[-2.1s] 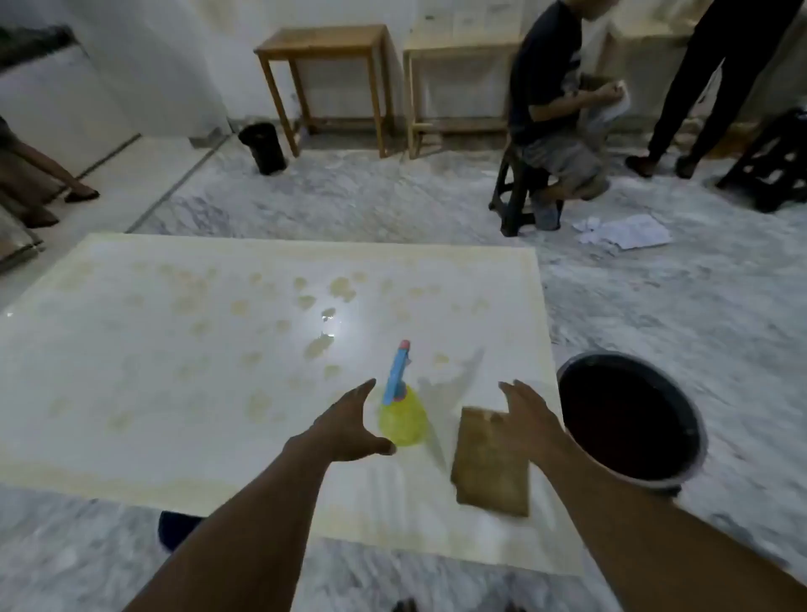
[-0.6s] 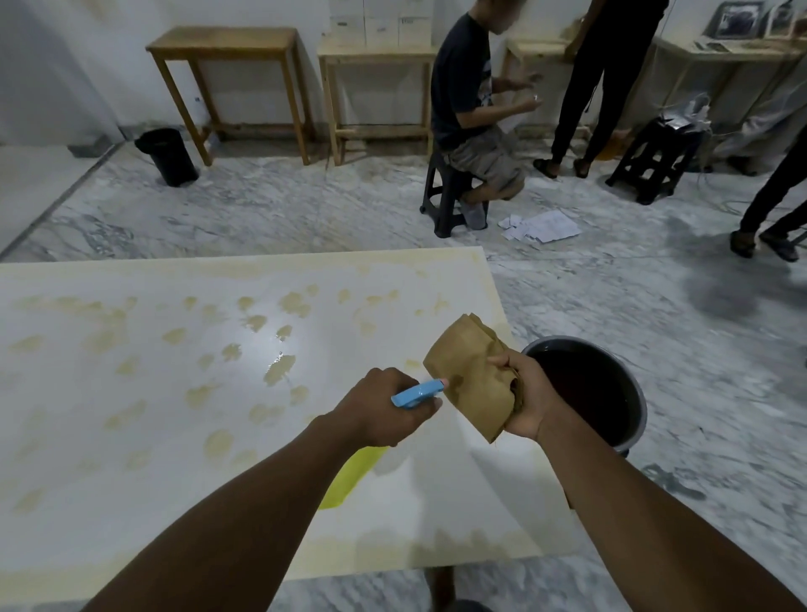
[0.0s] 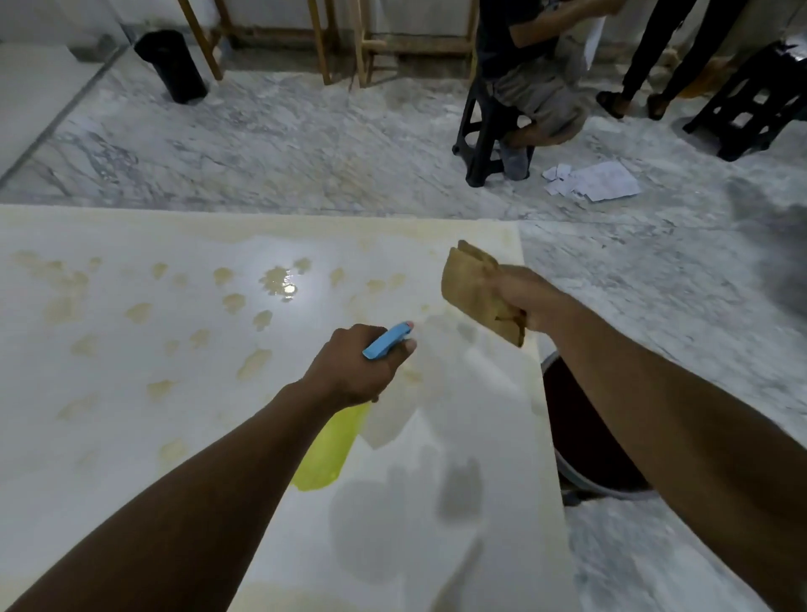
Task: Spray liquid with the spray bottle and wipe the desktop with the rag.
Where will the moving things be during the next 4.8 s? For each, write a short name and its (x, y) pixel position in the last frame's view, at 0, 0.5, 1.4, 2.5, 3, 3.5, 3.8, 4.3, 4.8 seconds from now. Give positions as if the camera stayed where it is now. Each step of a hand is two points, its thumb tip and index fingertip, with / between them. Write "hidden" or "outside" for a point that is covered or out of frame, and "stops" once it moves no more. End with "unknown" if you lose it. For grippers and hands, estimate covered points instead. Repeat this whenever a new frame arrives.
yellow spray bottle with blue trigger: (340, 429) (311, 433) (194, 539) (141, 502) (27, 535) (124, 382) (115, 411) outside outside
brown rag: (479, 293) (450, 289) (419, 452) (321, 437) (295, 428) (324, 231) (318, 287) (229, 503) (240, 339)
left hand: (409, 336)/(389, 362) (363, 342)/(362, 351) (265, 414)/(278, 402) (203, 395)/(213, 402) (115, 411)/(129, 419) (181, 293)/(182, 317) (176, 324)/(180, 343) (12, 471)/(16, 489) (21, 350)/(36, 348)
right hand: (476, 284)/(473, 276) (447, 313)/(434, 298) (427, 439)/(417, 421) (312, 468)/(300, 436) (311, 407)/(307, 398) (347, 246)/(339, 233) (324, 312)/(309, 296) (242, 521)/(217, 503) (259, 329)/(250, 326)

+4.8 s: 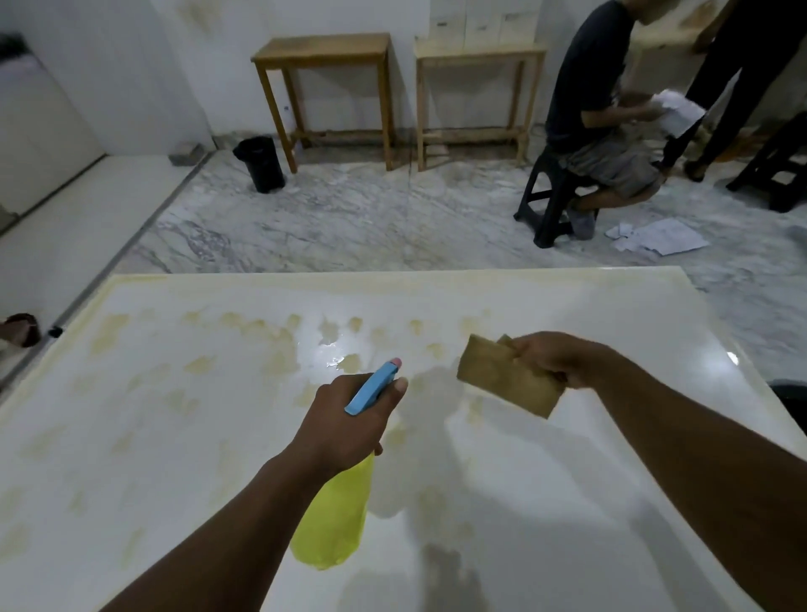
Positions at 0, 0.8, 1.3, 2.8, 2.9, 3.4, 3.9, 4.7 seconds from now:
yellow spray bottle with blue trigger: (340, 490) (330, 472) outside outside outside (149, 471) (136, 479) outside
brown rag: (509, 375) (474, 400) (445, 581) (328, 610) outside (352, 277) (345, 367) (243, 516)
left hand: (404, 377)/(408, 375) (384, 375)/(387, 375) (305, 525)/(318, 493) (149, 565)/(177, 548) (135, 559)/(167, 538) (217, 372)/(230, 378) (212, 388)/(221, 399) (27, 486)/(41, 496)
right hand: (520, 365)/(503, 364) (480, 434)/(453, 410) (450, 578)/(438, 582) outside outside (360, 285)/(356, 287) (350, 395)/(327, 378) (260, 498)/(246, 490)

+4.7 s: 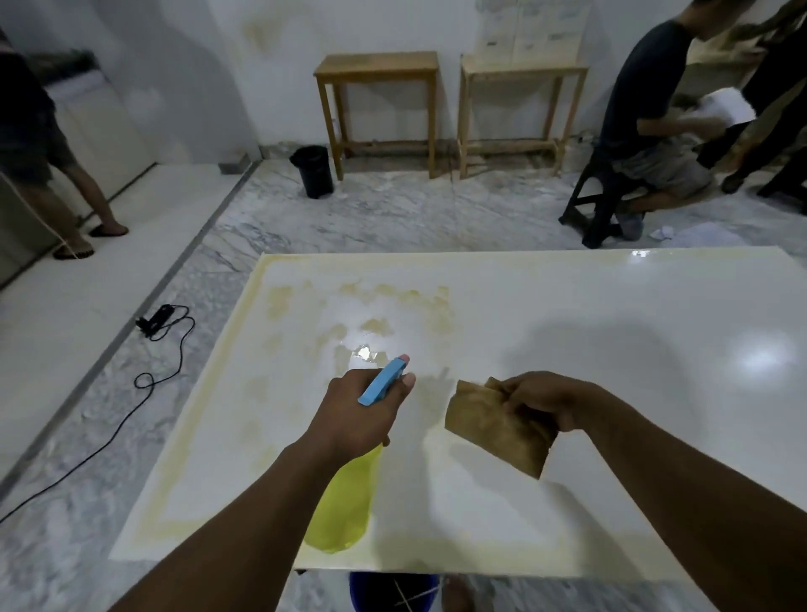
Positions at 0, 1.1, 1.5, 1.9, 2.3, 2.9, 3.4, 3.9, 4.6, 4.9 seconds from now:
yellow spray bottle with blue trigger: (348, 480) (309, 462) (248, 512) (300, 370) (314, 378) (163, 581) (184, 425) (226, 361) (103, 470) (124, 398)
brown rag: (499, 427) (453, 436) (438, 478) (411, 257) (417, 299) (379, 508) (383, 364) (387, 282) (306, 471) (324, 399)
left hand: (411, 369)/(412, 380) (375, 371)/(374, 387) (326, 398)/(330, 404) (346, 299)/(351, 297) (353, 308)/(349, 323) (253, 446)/(262, 441) (260, 337)/(265, 333) (275, 301)/(274, 319) (189, 375)/(192, 380) (202, 318)/(208, 316)
right hand: (516, 410)/(494, 407) (462, 468)/(431, 446) (456, 463)/(434, 460) (412, 259)/(410, 264) (431, 320)/(409, 314) (409, 510)/(381, 511) (392, 348)/(379, 348) (385, 303)/(382, 293) (336, 482)/(316, 477) (340, 386)/(318, 385)

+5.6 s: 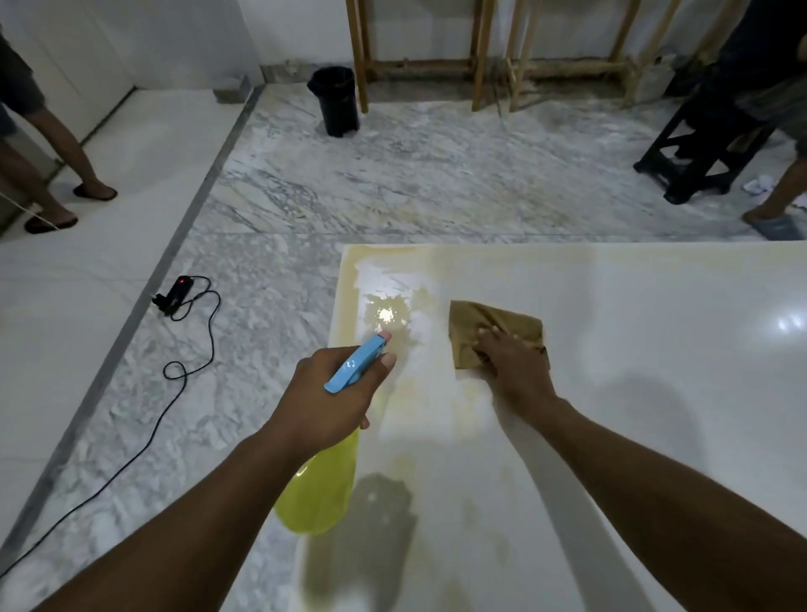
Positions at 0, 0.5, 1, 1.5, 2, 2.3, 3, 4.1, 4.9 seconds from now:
yellow spray bottle with blue trigger: (325, 463) outside (241, 547) (236, 469) outside outside (208, 471) outside (209, 484)
brown rag: (492, 333) outside (487, 358) (429, 315) outside outside (400, 284) (440, 602) (405, 329)
left hand: (393, 352)/(399, 334) (348, 606)/outside (335, 399)/(337, 417) (310, 356)/(316, 348) (281, 572)/(289, 568) (219, 575)/(226, 581) (278, 360)/(281, 374) (217, 603)/(232, 593) (286, 377)/(291, 390)
right hand: (496, 364)/(482, 340) outside (505, 344)/(475, 341) (425, 338)/(418, 334) outside outside (386, 301)/(377, 300) (453, 572)/(421, 552) (402, 353)/(377, 339)

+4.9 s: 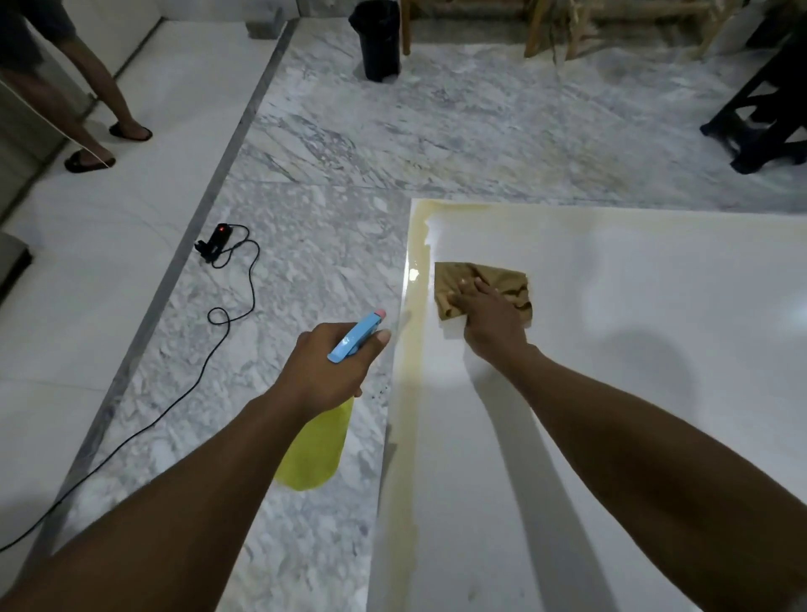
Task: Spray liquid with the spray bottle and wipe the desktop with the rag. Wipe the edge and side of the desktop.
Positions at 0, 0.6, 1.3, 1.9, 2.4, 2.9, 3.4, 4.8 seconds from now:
yellow spray bottle with blue trigger: (320, 427) outside (292, 539) (313, 382) (287, 298) (253, 277) (279, 287) (251, 461)
brown rag: (482, 290) (504, 606) (602, 489) (482, 342) (438, 294) (422, 182) (417, 204) (400, 384)
left hand: (388, 331)/(390, 344) (378, 590)/(383, 599) (408, 418)/(408, 426) (419, 338)/(379, 351) (384, 270)/(337, 276) (328, 231)/(303, 250) (352, 251)/(332, 266) (345, 430)/(323, 436)
right hand: (478, 314)/(451, 299) outside/(457, 591) (610, 477)/(568, 466) (505, 328)/(494, 314) (449, 281)/(452, 276) (412, 198)/(429, 195) (409, 211)/(425, 188) (386, 410)/(408, 373)

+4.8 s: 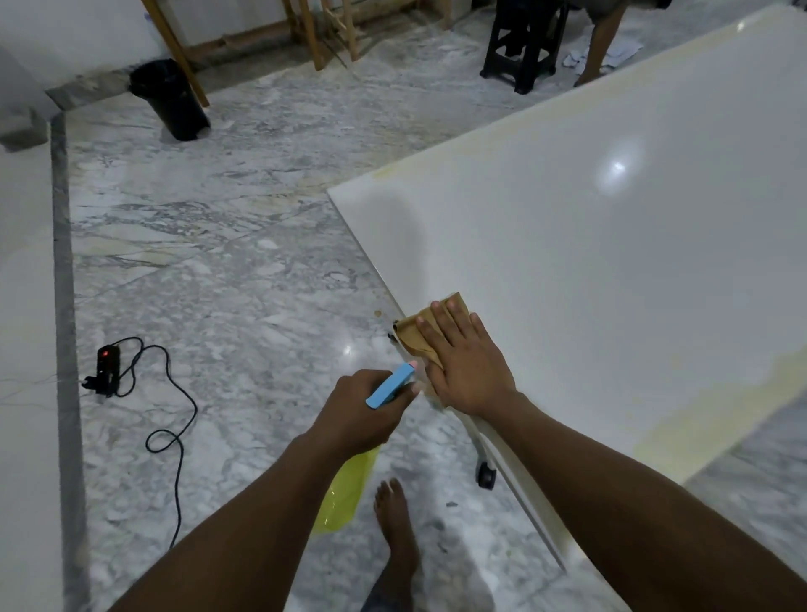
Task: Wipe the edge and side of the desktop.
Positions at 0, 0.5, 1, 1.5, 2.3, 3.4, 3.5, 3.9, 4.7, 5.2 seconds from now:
yellow spray bottle with blue trigger: (351, 469) outside outside (307, 416) (256, 308) (351, 521) (371, 561) outside (265, 324) (245, 329)
brown rag: (426, 331) (556, 544) (699, 582) (433, 322) (328, 194) (460, 380) (483, 416) (584, 574) (386, 228) (342, 188)
left hand: (417, 381)/(398, 406) (536, 555)/(505, 585) (586, 582)/(531, 596) (394, 339)/(351, 366) (308, 242)/(294, 268) (422, 423)/(400, 439) (444, 457)/(416, 482) (495, 519)/(468, 529) (330, 250)/(305, 275) (295, 254)/(291, 282)
right hand: (429, 358)/(426, 319) (569, 591)/(552, 521) (783, 588)/(659, 503) (445, 290)/(415, 301) (322, 209)/(323, 187) (468, 427)/(441, 380) (496, 472)/(465, 421) (607, 610)/(582, 555) (384, 201)/(378, 214) (341, 206)/(344, 193)

